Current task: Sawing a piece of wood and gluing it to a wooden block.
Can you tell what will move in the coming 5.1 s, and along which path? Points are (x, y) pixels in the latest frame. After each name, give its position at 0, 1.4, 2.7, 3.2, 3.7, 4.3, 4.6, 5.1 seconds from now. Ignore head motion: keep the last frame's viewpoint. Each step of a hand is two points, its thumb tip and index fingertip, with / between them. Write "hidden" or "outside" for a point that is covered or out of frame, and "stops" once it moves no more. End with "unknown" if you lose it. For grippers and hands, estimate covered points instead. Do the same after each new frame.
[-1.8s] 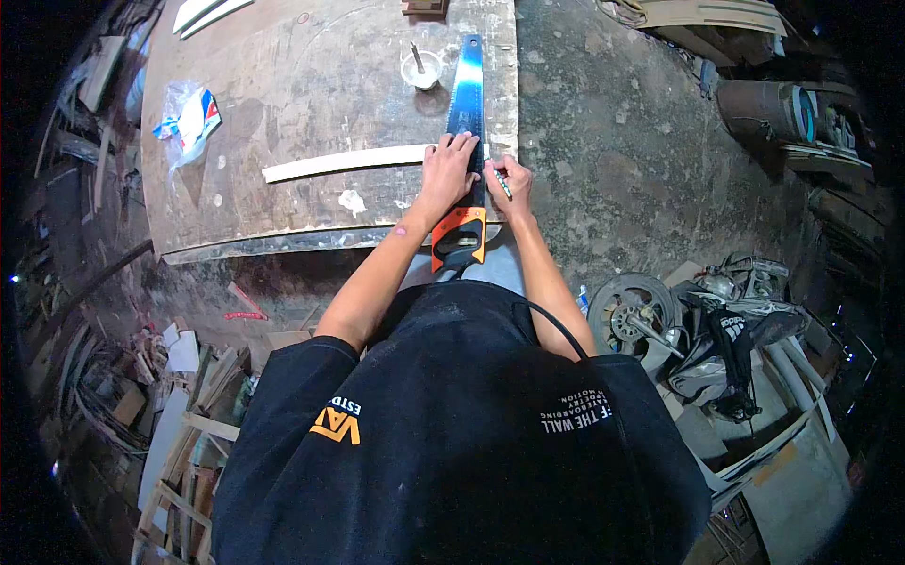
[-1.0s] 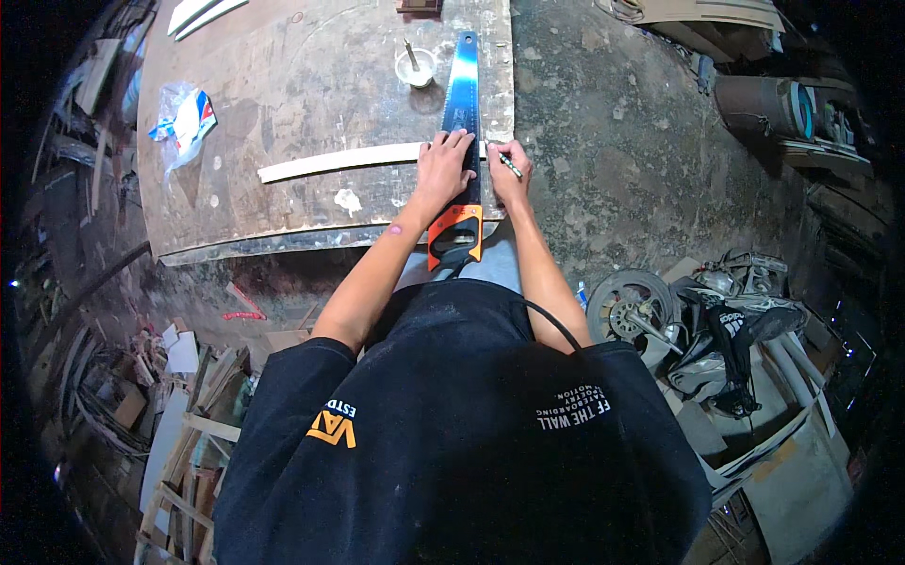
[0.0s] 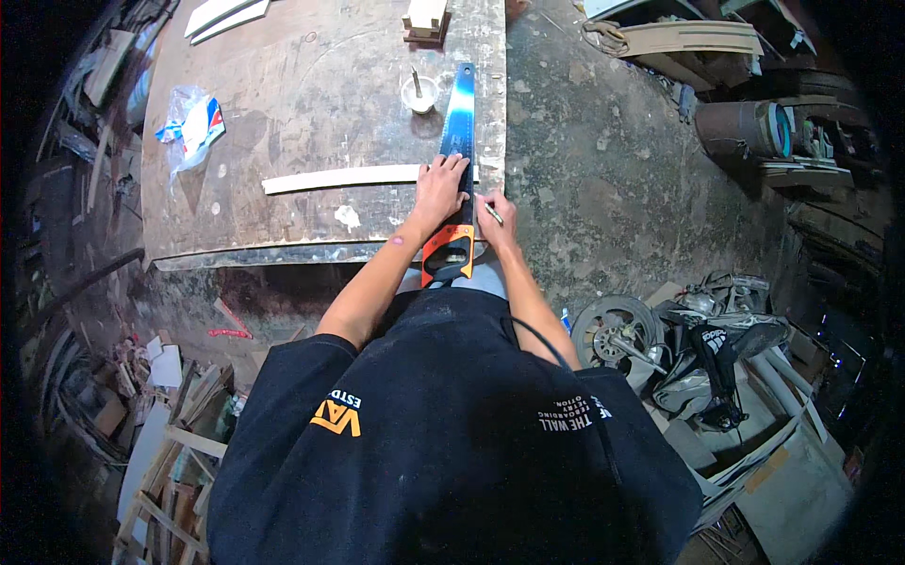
hand saw with orange handle: (455, 178) (455, 184) (456, 181) (450, 184) (454, 192) (599, 183) (643, 189) (626, 251)
patterned pencil: (492, 213) (491, 189) (552, 161) (368, 132) (343, 153) stops
left hand: (464, 197)/(468, 161) (462, 197)/(467, 161) (431, 259)/(420, 259) (432, 264)/(425, 270) (429, 263)/(421, 265) (505, 239)/(503, 233) (552, 241)/(542, 241) (471, 196)/(464, 172)
right hand: (479, 195)/(485, 201) (477, 172)/(485, 176) (538, 157)/(541, 151) (372, 151)/(390, 142) (379, 157)/(392, 158) (494, 291)/(509, 267) (539, 275)/(552, 264) (609, 279)/(613, 276)

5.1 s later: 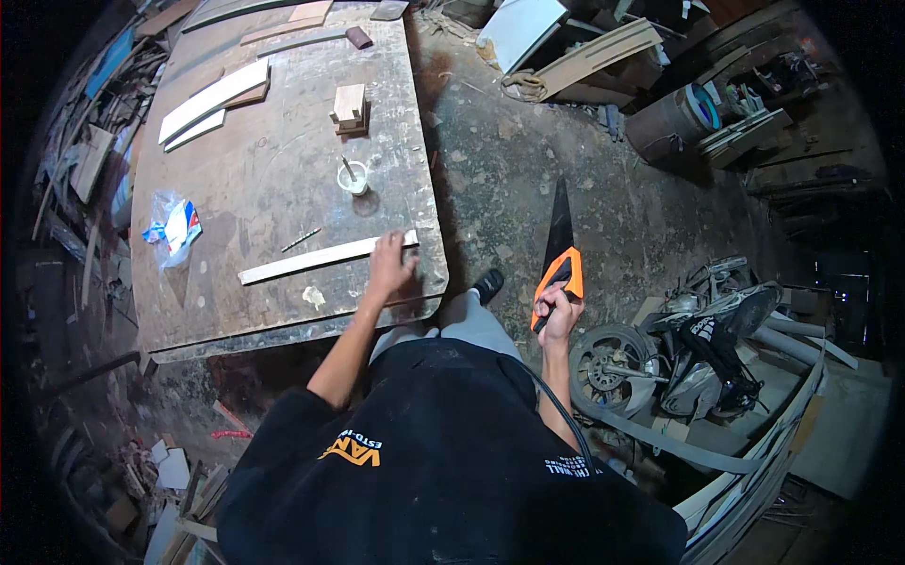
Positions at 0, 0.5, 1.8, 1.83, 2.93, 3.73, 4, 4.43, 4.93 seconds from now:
hand saw with orange handle: (560, 261) (524, 245) (457, 237) (457, 238) hidden (455, 240) (457, 237) (432, 210) (451, 222)
long pale wooden strip: (330, 256) (356, 248) (348, 248) (348, 248) (343, 249) (346, 249) (348, 249) (351, 248) (342, 249)
left hand: (416, 258)/(405, 237) (432, 255)/(429, 234) (444, 240)/(438, 234) stops
right hand: (553, 292)/(555, 288) (553, 265)/(536, 285) (477, 231)/(470, 252) (477, 231)/(470, 252) unknown

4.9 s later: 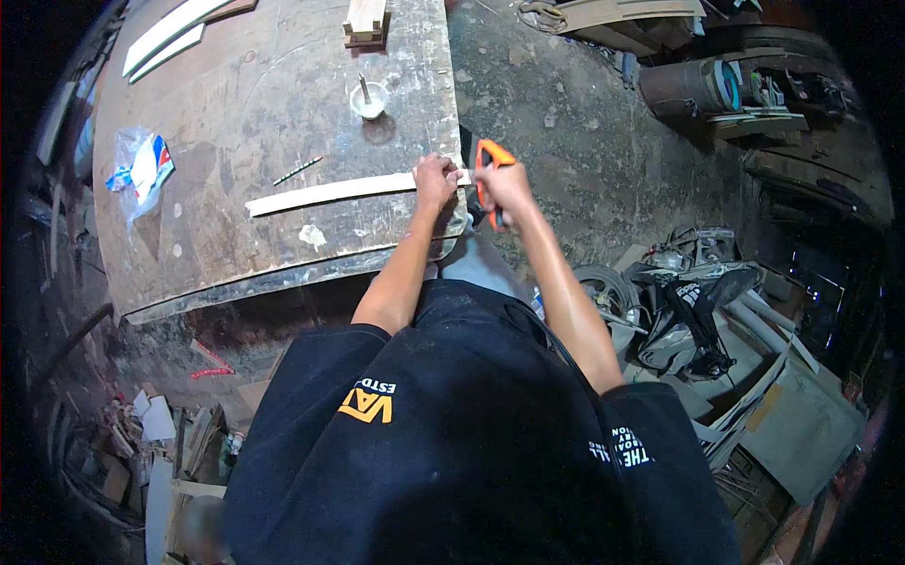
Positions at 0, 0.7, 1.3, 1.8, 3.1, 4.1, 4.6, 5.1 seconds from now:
hand saw with orange handle: (484, 164) (479, 170) (481, 183) (486, 163) (481, 145) (479, 178) (485, 182) (478, 176)
left hand: (460, 175)/(452, 173) (458, 177)/(452, 174) (457, 175)/(451, 175) (458, 174)/(452, 172) (460, 175)/(453, 172) (459, 177)/(452, 176) (459, 170)/(451, 170) (454, 150)/(446, 150)
right hand: (471, 178)/(480, 185) (471, 181)/(480, 188) (467, 195)/(477, 207) (477, 162)/(491, 168) (466, 136)/(480, 142) (468, 202)/(476, 216) (471, 200)/(482, 215) (463, 197)/(476, 214)

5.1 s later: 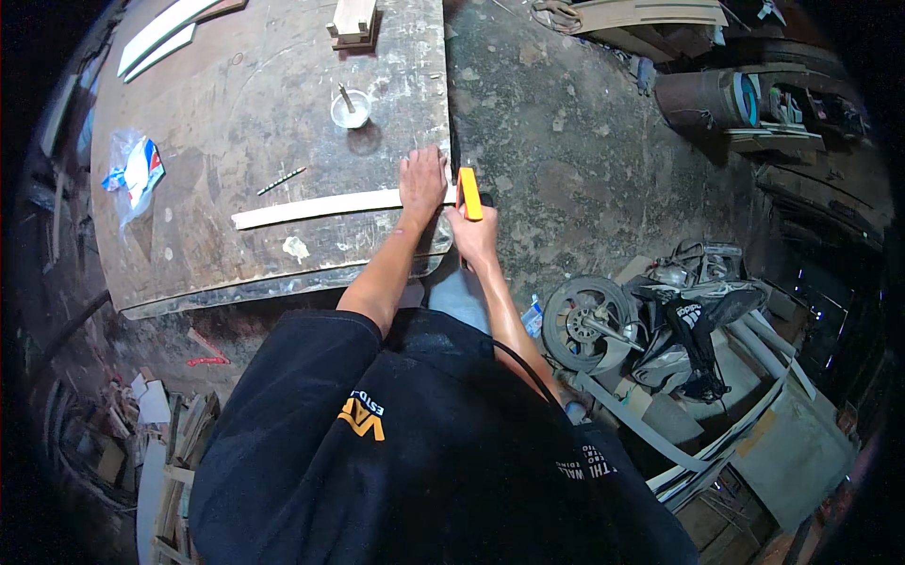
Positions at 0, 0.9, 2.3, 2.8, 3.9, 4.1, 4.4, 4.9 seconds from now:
hand saw with orange handle: (467, 192) (471, 201) (464, 177) (467, 185) (469, 180) (474, 191) (479, 194) (484, 223)
right hand: (450, 214)/(462, 233) (453, 223)/(464, 238) (454, 198)/(461, 208) (454, 207)/(462, 221) (457, 188)/(467, 204) (466, 193)/(476, 211) (472, 202)/(482, 220) (470, 226)/(478, 245)

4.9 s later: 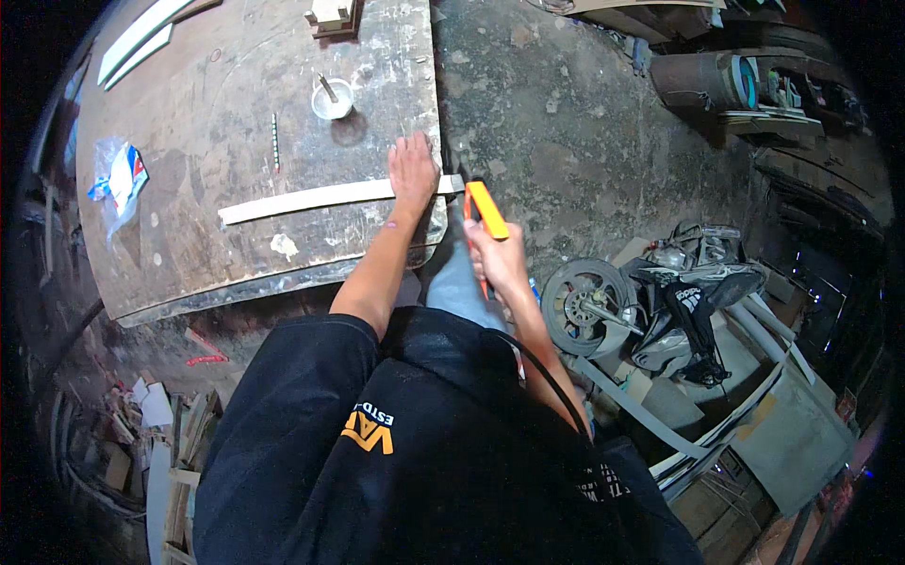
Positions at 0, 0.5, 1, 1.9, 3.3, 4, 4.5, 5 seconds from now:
hand saw with orange handle: (478, 212) (465, 183) (473, 202) (469, 180) stops
right hand: (464, 215)/(472, 235) (454, 199)/(460, 219) (466, 213)/(478, 233) (460, 182)/(469, 203) (459, 185)/(470, 202) (468, 175)/(480, 196) (457, 179)/(468, 198) (459, 182)/(473, 201)

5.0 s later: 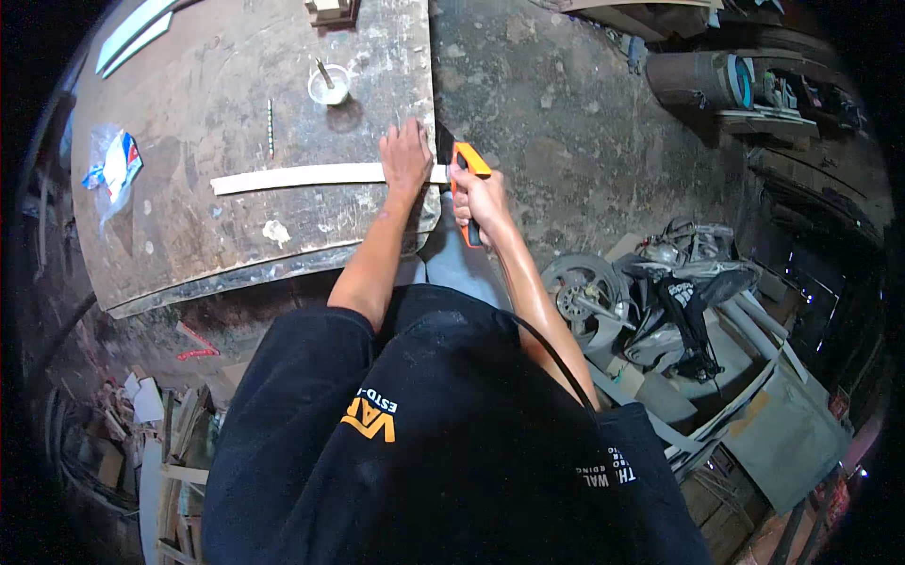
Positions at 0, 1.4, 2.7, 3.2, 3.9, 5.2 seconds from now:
left hand: (425, 132)/(420, 131) (433, 181)/(442, 157) (443, 179)/(441, 170) stops
right hand: (453, 163)/(467, 183) (475, 129)/(489, 152) (469, 173)/(477, 201) (470, 152)/(479, 176) (475, 171)/(481, 197) (470, 163)/(475, 184)

